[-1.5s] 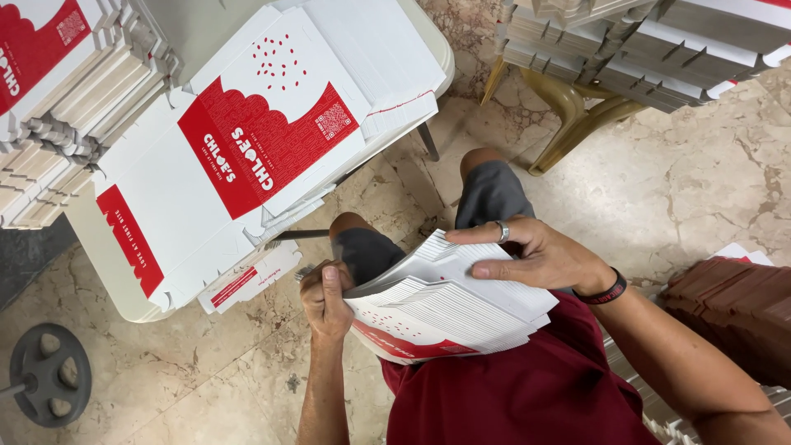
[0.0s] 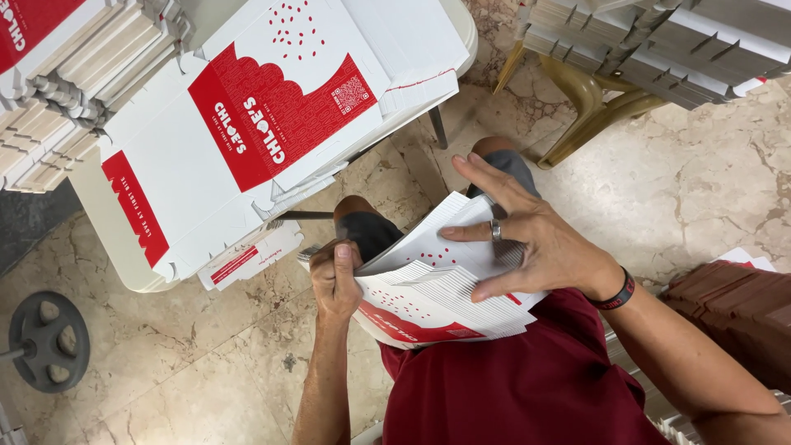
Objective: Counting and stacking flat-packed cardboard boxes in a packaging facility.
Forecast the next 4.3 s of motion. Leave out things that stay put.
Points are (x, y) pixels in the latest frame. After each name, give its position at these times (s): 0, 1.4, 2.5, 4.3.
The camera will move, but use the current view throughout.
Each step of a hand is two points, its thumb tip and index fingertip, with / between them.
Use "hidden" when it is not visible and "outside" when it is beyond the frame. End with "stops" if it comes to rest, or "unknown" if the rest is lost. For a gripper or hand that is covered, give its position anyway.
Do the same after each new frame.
bundle of flat red-and-white Chloe's boxes: (439, 287) (434, 286) (423, 287) (264, 136)
left hand: (343, 246)/(351, 277) (345, 247)/(352, 277) (346, 245)/(355, 275) outside
right hand: (473, 297)/(444, 238) (463, 290)/(442, 245) (455, 258)/(426, 250) (263, 38)/outside

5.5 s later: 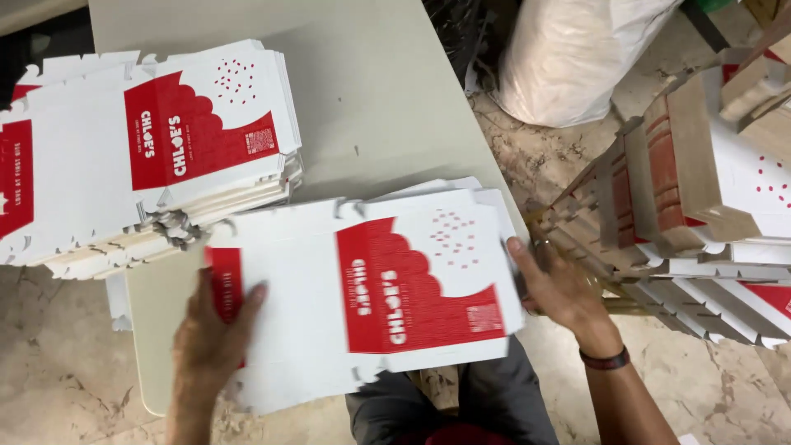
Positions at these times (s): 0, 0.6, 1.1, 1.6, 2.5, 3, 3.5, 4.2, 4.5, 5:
bundle of flat red-and-white Chloe's boxes: (365, 297) (426, 349) (396, 313) (337, 281) (346, 286) (350, 259) (737, 248) outside outside outside
left hand: (261, 291)/(211, 276) (302, 361)/(275, 352) (279, 385)/(245, 361) (241, 340)/(227, 345) (247, 345)/(232, 348) (253, 318)/(228, 327) (421, 223)/(400, 188) outside outside outside
right hand: (514, 242)/(536, 229) (533, 329)/(529, 309) (538, 306)/(560, 276) (487, 271)/(485, 214) (529, 254)/(526, 208) (530, 239)/(554, 257) outside outside outside outside

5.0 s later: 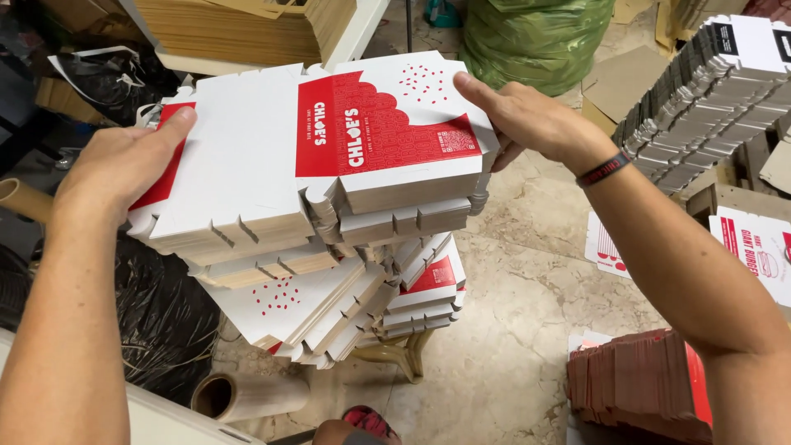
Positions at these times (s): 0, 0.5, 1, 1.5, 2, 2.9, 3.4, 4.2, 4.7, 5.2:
left hand: (191, 109)/(184, 162) (179, 258)/(133, 180) (199, 252)/(160, 195) (203, 252)/(155, 196) (202, 249)/(146, 197) (406, 228)/(407, 207) (402, 219)/(406, 210) (413, 214)/(402, 211) (416, 216)/(405, 212) (410, 198)/(402, 211)
right hand: (453, 75)/(485, 156) (475, 210)/(487, 178) (476, 193)/(492, 193) (471, 197)/(490, 196) (471, 195)/(489, 196) (432, 40)/(442, 72) (415, 44)/(425, 73) (411, 52)/(428, 68) (396, 56)/(409, 71) (395, 53)/(410, 69)

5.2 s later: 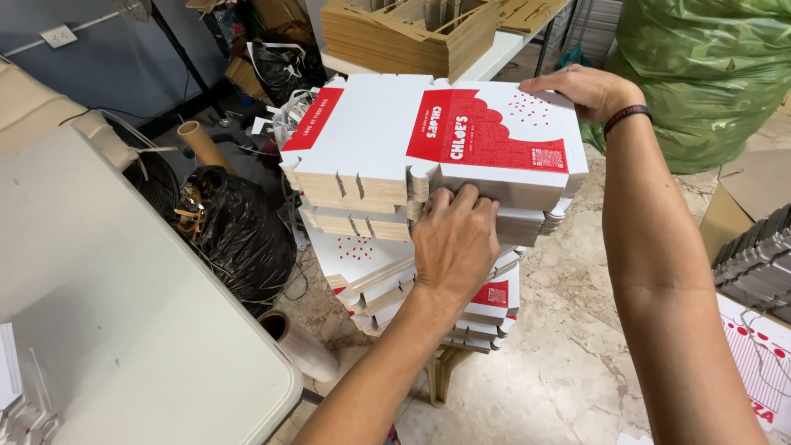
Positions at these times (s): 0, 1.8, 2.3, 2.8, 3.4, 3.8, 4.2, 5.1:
bundle of flat red-and-white Chloe's boxes: (430, 136) hidden (43, 305) stops
bundle of flat red-and-white Chloe's boxes: (10, 371) outside outside outside outside outside (172, 436) outside
left hand: (494, 205)/(483, 215) outside unknown
right hand: (520, 87)/(529, 104) (118, 406)/(108, 374) outside/(10, 381) outside/(1, 409) (19, 366)/(73, 339) outside outside/(257, 440) (343, 419)/(346, 388)

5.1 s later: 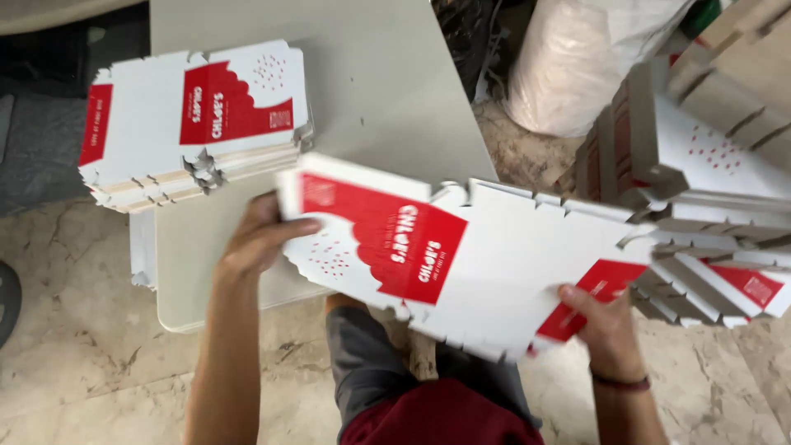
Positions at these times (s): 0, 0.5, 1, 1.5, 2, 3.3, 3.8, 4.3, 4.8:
bundle of flat red-and-white Chloe's boxes: (457, 260) (344, 208) (327, 229) (358, 207) (390, 359) (418, 386) (411, 391) (401, 429) (402, 419)
left hand: (315, 229)/(316, 207) (240, 256)/(185, 205) (227, 275)/(165, 202) (248, 258)/(221, 239) (273, 399)/(272, 382) (327, 396)/(347, 390) (321, 386)/(298, 356) (354, 391)/(369, 381) (343, 359)/(340, 346)
right hand: (562, 288)/(573, 264) (455, 203)/(479, 135) (445, 217)/(476, 122) (474, 197)/(509, 158) (502, 339)/(538, 378) (379, 334)/(415, 327) (356, 364)/(402, 333) (364, 418)/(372, 385) (360, 406)/(376, 351)

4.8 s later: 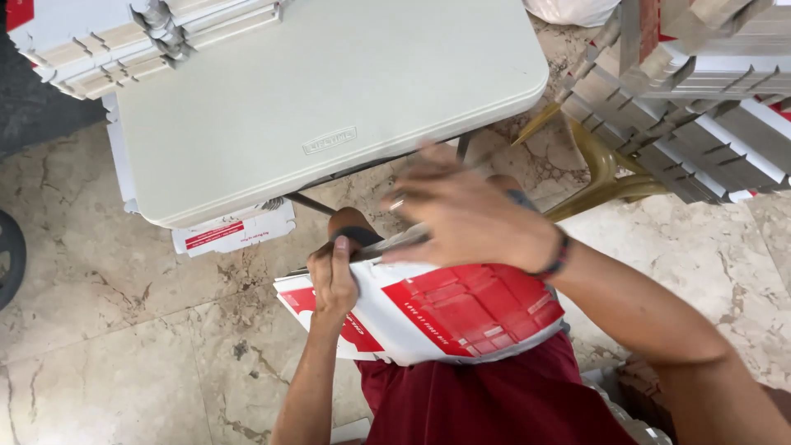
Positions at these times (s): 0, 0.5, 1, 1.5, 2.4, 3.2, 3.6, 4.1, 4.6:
bundle of flat red-and-white Chloe's boxes: (420, 307) (442, 311) (439, 307) (433, 306) (425, 309) (422, 307) (418, 302) stops
left hand: (352, 248)/(348, 235) (320, 274)/(356, 290) (314, 287)/(353, 297) (312, 294)/(347, 304) (311, 296)/(344, 305) (313, 294)/(345, 304) stops
right hand: (373, 266)/(388, 212) (493, 295)/(485, 295) (479, 276)/(463, 273) (477, 312)/(443, 270) (474, 313)/(435, 273) (469, 316)/(438, 278) (464, 269)/(431, 268) (464, 317)/(434, 269) (459, 328)/(430, 270)

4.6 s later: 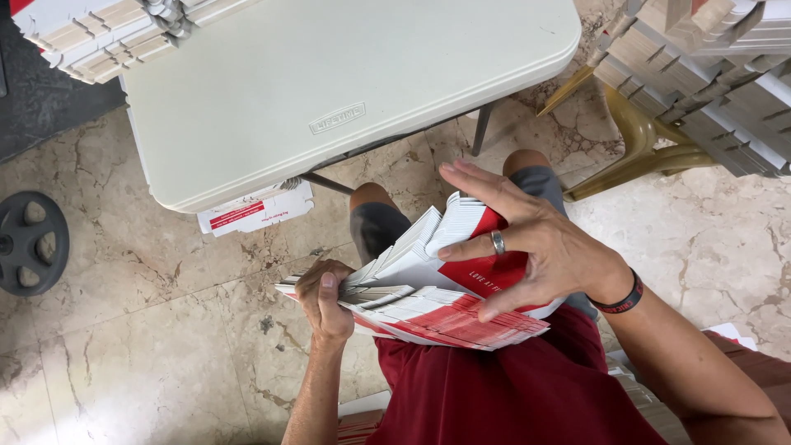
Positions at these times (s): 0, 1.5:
right hand: (474, 318)/(443, 257) (455, 265)/(443, 245)

